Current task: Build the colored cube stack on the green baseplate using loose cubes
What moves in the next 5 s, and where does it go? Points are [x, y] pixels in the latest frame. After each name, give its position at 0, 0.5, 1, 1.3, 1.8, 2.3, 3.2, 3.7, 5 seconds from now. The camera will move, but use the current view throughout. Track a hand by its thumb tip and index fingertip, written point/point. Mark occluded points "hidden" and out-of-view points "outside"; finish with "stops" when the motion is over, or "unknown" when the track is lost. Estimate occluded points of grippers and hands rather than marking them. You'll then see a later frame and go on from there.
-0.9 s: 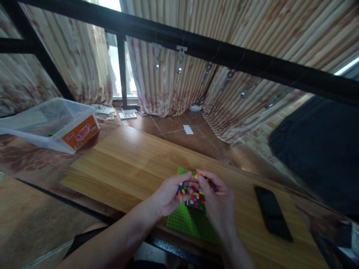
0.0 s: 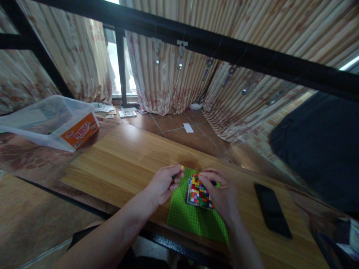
handful of loose colored cubes: [174, 178] [176, 180] [178, 182] [178, 184] [181, 184] hidden hidden hidden [172, 174]
small yellow cube: [182, 167] [185, 170] [186, 172] [187, 173] [191, 175] [195, 177] [194, 180] [194, 180] hidden
left hand: [184, 169]/[184, 173] [186, 171]/[186, 175] [188, 173]/[187, 178] [189, 175]/[187, 178] [193, 177]/[191, 181] [198, 179]/[196, 184] [192, 179]/[198, 184] [194, 180]/[197, 192] [176, 172]/[179, 164]

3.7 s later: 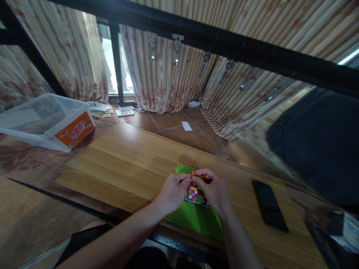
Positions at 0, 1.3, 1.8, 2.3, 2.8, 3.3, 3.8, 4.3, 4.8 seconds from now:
handful of loose colored cubes: hidden [170, 173] [171, 172] [182, 173] [189, 183] [184, 182] [173, 178] stops
small green cube: hidden hidden hidden [185, 165] [193, 174] [205, 172] [200, 176] [197, 177] hidden
small red-orange cube: hidden hidden hidden [184, 178] [192, 188] [189, 186] [177, 181] stops
small yellow cube: hidden hidden hidden [184, 173] [193, 182] [188, 181] [177, 177] hidden hidden
small white cube: hidden hidden hidden [181, 169] [189, 177] [185, 176] [173, 172] stops
small pink cube: hidden hidden hidden [180, 178] [188, 188] [185, 186] hidden hidden hidden
small blue cube: hidden hidden hidden [177, 177] [184, 185] [180, 184] [171, 179] stops
left hand: [192, 179]/[195, 190] [174, 170]/[177, 162] [175, 166]/[179, 159] [177, 156]/[193, 158] [180, 158]/[203, 165] [179, 158]/[200, 168] [175, 160]/[185, 165] [175, 162]/[184, 167] [176, 164]/[186, 168]

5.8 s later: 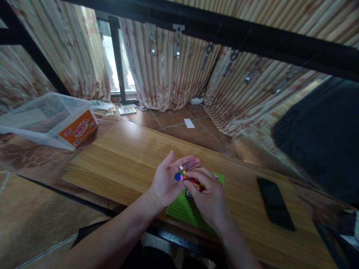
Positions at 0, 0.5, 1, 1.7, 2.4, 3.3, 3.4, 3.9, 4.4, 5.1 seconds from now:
small red-orange cube: [185, 178] [189, 177] [203, 174] [201, 174] hidden hidden hidden hidden hidden hidden
small yellow cube: [184, 173] [186, 174] [179, 172] [179, 172] [181, 175] [189, 177] [190, 177] [209, 171] [213, 173] [202, 175]
left hand: [174, 152]/[193, 158] [176, 153]/[195, 159] [173, 154]/[185, 159] [173, 154]/[185, 159] [176, 157]/[188, 162] [177, 154]/[197, 160] [177, 154]/[197, 160] [174, 153]/[191, 157] [174, 154]/[187, 159] [174, 155]/[187, 159]
right hand: [186, 181]/[183, 178] [193, 178]/[187, 177] [206, 174]/[204, 172] [201, 175]/[203, 170] [199, 175]/[201, 170] [193, 179]/[189, 174] [191, 179]/[187, 175] [209, 174]/[208, 173] [212, 175]/[210, 171] [202, 177]/[202, 173]

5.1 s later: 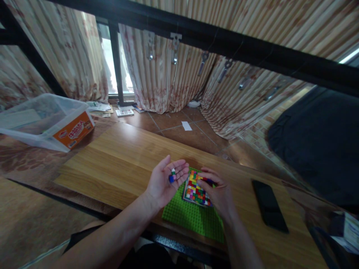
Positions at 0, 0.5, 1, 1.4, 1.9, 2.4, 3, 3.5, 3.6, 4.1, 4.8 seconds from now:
handful of loose colored cubes: [172, 176] [172, 176] [173, 177] [175, 179] [184, 185] [185, 187] [182, 183] [173, 178] [172, 177] [173, 178] [178, 178]
small white cube: [173, 170] [173, 170] [174, 171] [177, 173] [187, 179] [192, 178] [207, 173] [203, 179] [202, 179] hidden hidden
small pink cube: [174, 177] [174, 177] [175, 179] [178, 180] [186, 187] [189, 190] [185, 186] [176, 178] [175, 178] [176, 179] [181, 180]
small blue cube: [171, 179] [170, 179] [172, 180] [174, 182] [181, 188] [182, 189] [179, 185] [171, 179] [171, 179] [171, 179] [176, 179]
left hand: [171, 157]/[183, 162] [171, 157]/[183, 162] [172, 158]/[184, 163] [174, 159]/[189, 164] [179, 160]/[196, 168] [181, 161]/[198, 170] [180, 159]/[198, 169] [173, 158]/[185, 164] [173, 158]/[185, 163] [173, 158]/[185, 165] [174, 157]/[190, 163]
right hand: [198, 179]/[198, 176] [203, 176]/[202, 171] [199, 177]/[198, 173] [200, 176]/[199, 172] [194, 182]/[185, 174] [195, 181]/[190, 180] [209, 177]/[203, 172] [205, 180]/[202, 180] [203, 180]/[201, 180] [201, 181]/[202, 175] [205, 178]/[208, 169]

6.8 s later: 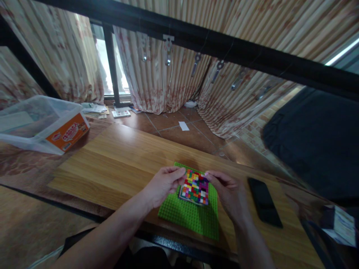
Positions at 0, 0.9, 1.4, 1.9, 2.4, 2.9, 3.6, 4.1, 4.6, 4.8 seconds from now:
small pink cube: [206, 174] [200, 179] [202, 176] [200, 177] hidden hidden hidden hidden hidden hidden
small blue cube: hidden hidden hidden hidden hidden [174, 188] [169, 185] stops
left hand: [189, 170]/[184, 180] [187, 170]/[184, 180] [186, 169]/[184, 179] [186, 170]/[185, 179] [187, 171]/[188, 179] [185, 166]/[192, 179] [177, 162]/[186, 171] stops
right hand: [206, 177]/[204, 175] [199, 179]/[201, 179] [204, 175]/[203, 176] [199, 176]/[199, 174] [202, 175]/[198, 171] [202, 176]/[199, 176] [204, 182]/[203, 182] [202, 180]/[204, 178] [201, 180]/[201, 175] [200, 180]/[201, 175]

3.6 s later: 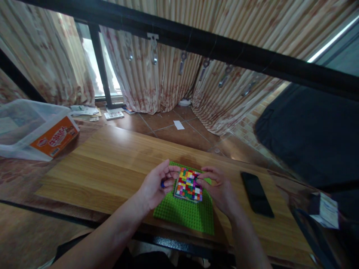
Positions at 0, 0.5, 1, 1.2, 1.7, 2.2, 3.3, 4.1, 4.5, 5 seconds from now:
small blue cube: [163, 185] [162, 184] [163, 184] [163, 184] [166, 180] [172, 182] [199, 176] stops
left hand: [170, 161]/[179, 170] [168, 162]/[177, 169] [169, 163]/[178, 170] [169, 163]/[178, 170] [165, 158]/[179, 164] [164, 156]/[186, 161] [178, 169]/[179, 172] [179, 171]/[180, 172] stops
right hand: [198, 179]/[197, 180] [195, 178]/[198, 175] [195, 178]/[195, 173] [193, 178]/[195, 172] [215, 166]/[214, 165] [170, 187]/[167, 183] [202, 179]/[198, 176] [202, 173]/[199, 171] [201, 172]/[196, 171] [200, 178]/[197, 170]

